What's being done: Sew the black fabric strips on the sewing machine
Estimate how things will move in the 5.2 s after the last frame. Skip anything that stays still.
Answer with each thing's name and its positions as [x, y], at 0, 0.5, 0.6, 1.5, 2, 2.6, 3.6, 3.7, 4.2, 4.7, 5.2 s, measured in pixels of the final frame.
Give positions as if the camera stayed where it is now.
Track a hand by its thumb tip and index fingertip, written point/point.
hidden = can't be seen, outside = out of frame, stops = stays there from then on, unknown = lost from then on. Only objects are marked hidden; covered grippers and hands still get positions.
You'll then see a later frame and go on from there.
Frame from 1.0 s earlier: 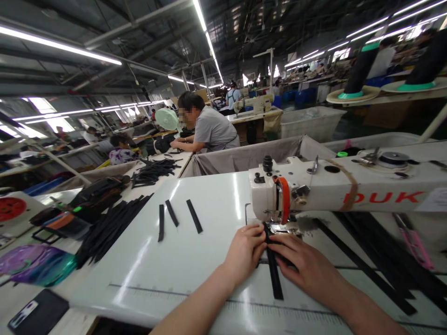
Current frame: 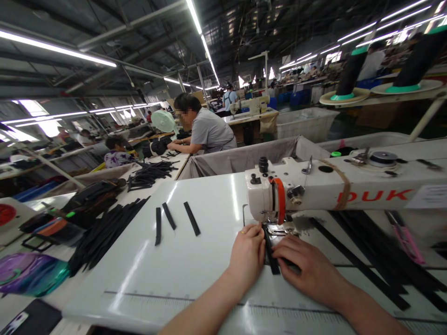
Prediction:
black fabric strip: [270, 248] [268, 234] [267, 233] [267, 232] [268, 232] [240, 206] [205, 223] stops
black fabric strip: [355, 262] [355, 262] [355, 262] [355, 262] [355, 262] [339, 247] [278, 281] [277, 281] [275, 281] [273, 263] [269, 251]
left hand: [263, 239]/[270, 242] [265, 242]/[271, 240] [265, 242]/[271, 240] [265, 241]/[271, 237] [265, 243]/[270, 234] [245, 228]/[247, 223] [264, 240]/[269, 243] [263, 238]/[268, 243] [264, 240]/[268, 244] [263, 238]/[269, 242] [262, 235]/[270, 239]
right hand: [281, 256]/[273, 259] [280, 250]/[267, 247] [279, 250]/[266, 245] [278, 249]/[266, 243] [278, 250]/[265, 243] [332, 244]/[336, 247] [286, 261]/[264, 251] [285, 260]/[262, 250] [281, 260]/[261, 249] [278, 256]/[261, 245] [283, 261]/[270, 263]

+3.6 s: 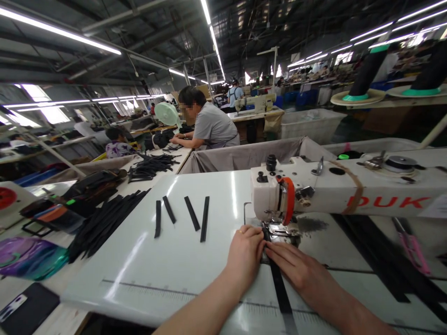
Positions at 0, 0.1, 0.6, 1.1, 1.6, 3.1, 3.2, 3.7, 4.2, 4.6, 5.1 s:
black fabric strip: [278, 282] [277, 282] [275, 281] [273, 263] [270, 252] [268, 233] [267, 233] [256, 218] [248, 206] [273, 262] [274, 267]
left hand: [264, 240]/[269, 243] [263, 238]/[268, 243] [264, 240]/[268, 243] [263, 238]/[269, 242] [263, 234]/[270, 239] [265, 235]/[269, 240] [265, 236]/[270, 240] [259, 219]/[261, 218] [247, 210]/[248, 216] [265, 245]/[271, 245] [269, 249]/[273, 248]
right hand: [286, 262]/[264, 251] [285, 261]/[263, 250] [281, 261]/[261, 249] [278, 256]/[261, 244] [283, 262]/[270, 263] [282, 254]/[266, 242] [281, 254]/[266, 242] [283, 252]/[269, 243] [283, 251]/[269, 244] [279, 259]/[266, 253] [280, 261]/[268, 257]

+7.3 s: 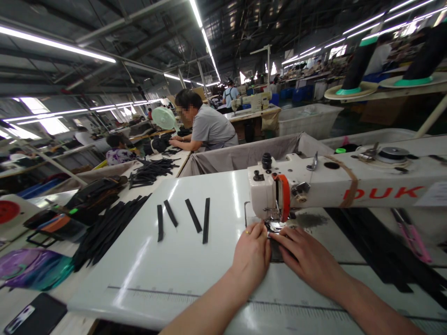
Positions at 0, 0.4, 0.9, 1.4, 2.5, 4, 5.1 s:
black fabric strip: [269, 230] [269, 229] [257, 220] [247, 212] [212, 214] stops
black fabric strip: hidden hidden hidden hidden [295, 285] [276, 261] [268, 230]
left hand: [267, 240]/[273, 231] [267, 239]/[272, 232] [267, 238]/[273, 232] [257, 222]/[262, 220] [289, 254]/[287, 242] [266, 232]/[271, 232] [266, 234]/[273, 234]
right hand: [280, 246]/[269, 234] [281, 246]/[269, 235] [281, 246]/[270, 236] [297, 237]/[285, 232] unknown

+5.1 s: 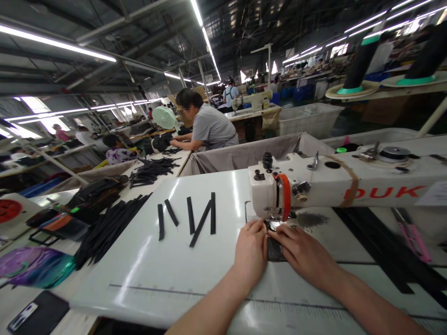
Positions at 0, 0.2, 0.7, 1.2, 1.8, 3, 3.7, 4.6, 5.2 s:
black fabric strip: [213, 213] [213, 213] [213, 213] [213, 213] [200, 203] [148, 212] stops
black fabric strip: [268, 229] [268, 228] [269, 227] [268, 227] hidden [261, 273] [279, 276] [276, 259] [270, 239]
left hand: [266, 233]/[274, 234] [266, 235]/[273, 234] [266, 234]/[272, 232] [266, 234]/[272, 230] [207, 218]/[210, 208] [262, 241]/[268, 239] [269, 242]/[275, 238] [267, 234]/[274, 230] [266, 237]/[275, 233]
right hand: [284, 243]/[268, 234] [284, 243]/[268, 232] [285, 243]/[267, 232] [284, 243]/[267, 232] [284, 244]/[269, 234] [273, 261]/[264, 244] [277, 255]/[269, 241] [281, 247]/[269, 237] [283, 253]/[271, 251]

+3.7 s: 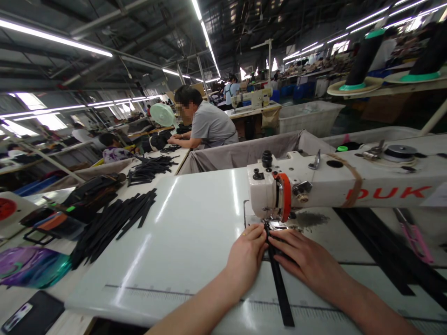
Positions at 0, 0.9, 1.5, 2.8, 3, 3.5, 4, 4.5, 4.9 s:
black fabric strip: [278, 277] [275, 260] [269, 239] [267, 229] [268, 227] [247, 206] [214, 219] stops
left hand: [268, 242]/[274, 238] [267, 233]/[274, 230] [265, 237]/[274, 233] [267, 237]/[272, 241] [267, 238]/[272, 243] [273, 232]/[267, 221] [263, 237]/[270, 232] [273, 238]/[268, 229] [264, 233]/[272, 239]
right hand: [276, 255]/[268, 241] [280, 247]/[268, 237] [282, 253]/[270, 251] [279, 246]/[268, 236] [279, 247]/[268, 238] [343, 226]/[339, 226] unknown

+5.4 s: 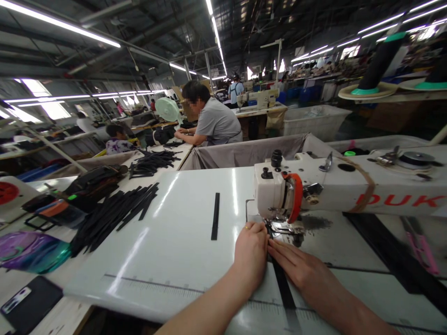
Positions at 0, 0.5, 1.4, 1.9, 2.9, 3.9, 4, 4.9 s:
black fabric strip: [282, 284] [283, 282] [270, 241] [269, 230] [252, 210] [277, 268] [277, 265] [271, 238]
left hand: [267, 232]/[275, 242] [266, 232]/[272, 242] [265, 231]/[272, 238] [269, 231]/[275, 239] [254, 209]/[256, 211] [270, 241]/[274, 241] [269, 240]/[274, 240] [267, 236]/[274, 234]
right hand: [290, 262]/[265, 248] [287, 258]/[266, 246] [285, 258]/[273, 258] [286, 248]/[270, 240] [287, 251]/[270, 241] [283, 259]/[269, 252] [282, 257]/[269, 251] [285, 257]/[275, 258]

